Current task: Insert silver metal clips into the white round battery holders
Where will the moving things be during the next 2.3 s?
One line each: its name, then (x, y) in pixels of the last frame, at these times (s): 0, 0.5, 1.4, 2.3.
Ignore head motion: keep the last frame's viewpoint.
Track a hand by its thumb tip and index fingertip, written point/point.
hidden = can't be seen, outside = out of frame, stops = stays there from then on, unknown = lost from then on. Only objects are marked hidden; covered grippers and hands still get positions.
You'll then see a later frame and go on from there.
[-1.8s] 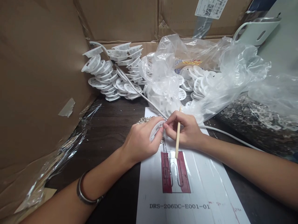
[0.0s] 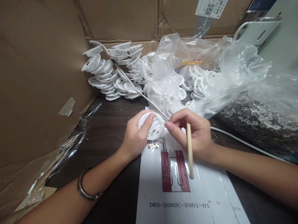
wooden stick: (189, 146) (173, 145) (181, 131) (175, 131)
left hand: (155, 115)/(158, 118) (154, 117)/(161, 121) (154, 116)/(161, 119) (158, 122)/(163, 127)
right hand: (166, 124)/(169, 128) (157, 138)/(155, 138) (165, 118)/(164, 115) (160, 126)/(166, 127)

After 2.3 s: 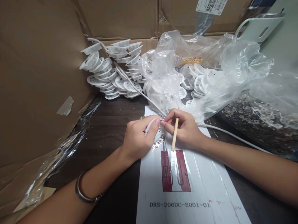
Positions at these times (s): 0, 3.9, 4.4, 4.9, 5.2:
wooden stick: (176, 131) hidden hidden (225, 169) (215, 135)
left hand: (159, 121)/(163, 126) (158, 118)/(159, 127) (158, 119)/(157, 130) (158, 118)/(159, 126) (158, 118)/(159, 125)

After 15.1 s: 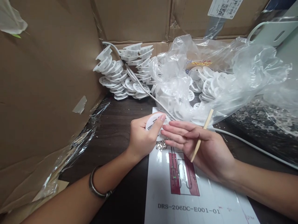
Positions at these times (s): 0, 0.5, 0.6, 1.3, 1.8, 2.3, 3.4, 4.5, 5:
white round battery holder: (158, 126) (158, 126) (159, 126) (162, 130) (167, 130) (165, 133) stops
wooden stick: (202, 136) (200, 136) (204, 131) (206, 124) (197, 115) (198, 117) (198, 117) (197, 117) (202, 121)
left hand: (165, 116)/(166, 124) (166, 117)/(167, 124) (166, 117)/(168, 124) (167, 118)/(171, 123) (171, 119)/(178, 121) (177, 128)/(176, 125) (178, 127)/(177, 129) (174, 125)/(174, 125) (164, 118)/(173, 121)
right hand: (183, 134)/(171, 124) (182, 135)/(175, 127) (183, 130)/(178, 125) (183, 115)/(180, 111) (185, 114)/(183, 120) (183, 118)/(183, 123) (180, 120)/(179, 125) (178, 119)/(179, 124) (177, 120)/(174, 122)

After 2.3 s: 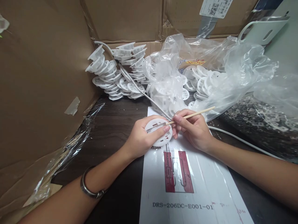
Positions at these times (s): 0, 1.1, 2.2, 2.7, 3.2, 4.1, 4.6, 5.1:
left hand: (171, 128)/(169, 125) (171, 126)/(171, 128) (168, 124)/(167, 125) (158, 118)/(167, 120) (158, 119)/(167, 119) (161, 120)/(165, 129) (159, 120)/(166, 123) (159, 118)/(166, 121)
right hand: (176, 117)/(176, 123) (172, 119)/(172, 124) (171, 119)/(172, 123) (170, 119)/(167, 122) (168, 120)/(166, 122) (169, 121)/(167, 124) (168, 120)/(166, 126) (170, 120)/(166, 124)

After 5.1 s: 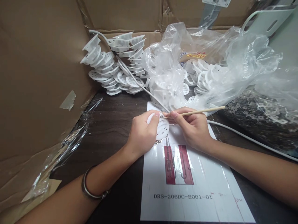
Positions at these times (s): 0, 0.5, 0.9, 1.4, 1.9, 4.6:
white round battery holder: (158, 126) (157, 127) (160, 127) (158, 126) (149, 120) (151, 122)
wooden stick: (194, 113) (193, 115) (197, 119) (196, 119) (210, 114) hidden
left hand: (159, 112)/(166, 115) (158, 114)/(167, 118) (162, 114)/(169, 118) (159, 113)/(167, 115) (155, 109)/(156, 111) (158, 112)/(160, 113)
right hand: (170, 113)/(167, 117) (167, 117)/(164, 121) (170, 118)/(166, 120) (168, 119)/(163, 118) (196, 102)/(178, 117) unknown

